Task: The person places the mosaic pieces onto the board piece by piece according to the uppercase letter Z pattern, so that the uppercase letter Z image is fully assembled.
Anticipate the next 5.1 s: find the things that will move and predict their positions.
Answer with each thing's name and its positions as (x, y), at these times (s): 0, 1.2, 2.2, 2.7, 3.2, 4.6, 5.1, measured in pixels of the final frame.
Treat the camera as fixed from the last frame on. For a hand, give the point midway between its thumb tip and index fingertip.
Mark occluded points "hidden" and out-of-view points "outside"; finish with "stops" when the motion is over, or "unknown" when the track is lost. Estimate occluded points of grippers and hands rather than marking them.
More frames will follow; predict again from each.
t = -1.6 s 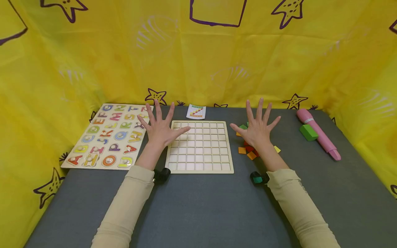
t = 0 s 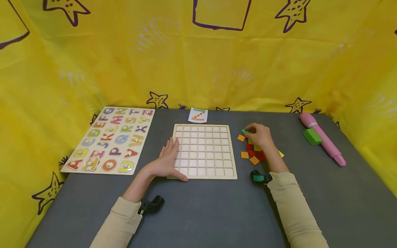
green square tile: (246, 132) (190, 126) stops
green square tile: hidden (251, 135) (251, 135) (250, 135) (247, 133) (196, 128) (196, 128)
right hand: (245, 132) (188, 130) (227, 127) (249, 135) (244, 133) (194, 129) (202, 127)

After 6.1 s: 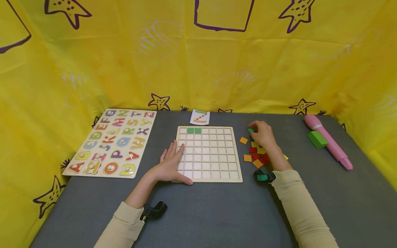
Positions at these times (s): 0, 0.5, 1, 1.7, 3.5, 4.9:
green square tile: (251, 130) (243, 130) (219, 129) (205, 129) stops
green square tile: (263, 137) (263, 137) (263, 137) (263, 137) (246, 133) (213, 131)
right hand: (250, 129) (241, 129) (216, 129) (204, 129) (244, 133) (219, 127)

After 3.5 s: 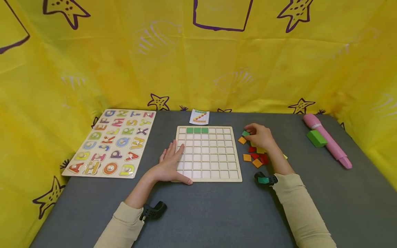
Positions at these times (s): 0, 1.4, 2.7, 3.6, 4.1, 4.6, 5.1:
green square tile: (246, 133) (212, 130) stops
green square tile: (267, 133) (267, 133) (265, 131) (224, 130) (220, 131) stops
right hand: (243, 132) (218, 127) (264, 132) (224, 131) (222, 128) (243, 141) (249, 149)

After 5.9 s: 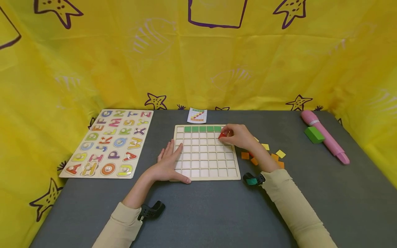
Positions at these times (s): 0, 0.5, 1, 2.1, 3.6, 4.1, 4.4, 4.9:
yellow square tile: (254, 141) (254, 141) hidden (252, 139) (210, 135) stops
right hand: (219, 138) (217, 134) (224, 133) (249, 140) (209, 135) (222, 134) (239, 139) (248, 154)

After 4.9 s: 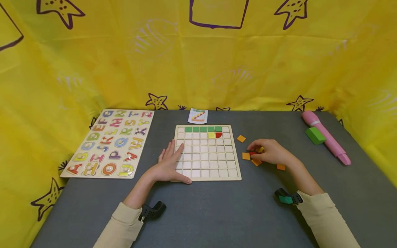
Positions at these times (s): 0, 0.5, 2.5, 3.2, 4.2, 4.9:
red quarter-circle tile: (253, 153) (253, 151) (212, 141) stops
yellow square tile: (260, 149) (260, 149) (260, 149) hidden (259, 147) (251, 147)
right hand: (249, 154) (251, 149) (211, 141) (232, 143) (255, 148) (247, 147)

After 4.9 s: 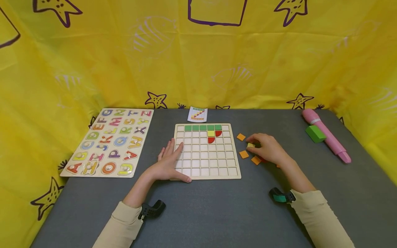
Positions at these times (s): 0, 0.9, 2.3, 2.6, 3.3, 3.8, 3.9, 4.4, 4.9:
yellow square tile: (251, 145) (212, 140) (203, 140) stops
red quarter-circle tile: (264, 158) (264, 158) hidden (264, 158) (261, 154) (255, 152) (253, 150) (233, 149) (212, 148)
right hand: (246, 146) (212, 143) (257, 155) (261, 160) (260, 156) (253, 153) (251, 153) (232, 152) (210, 151)

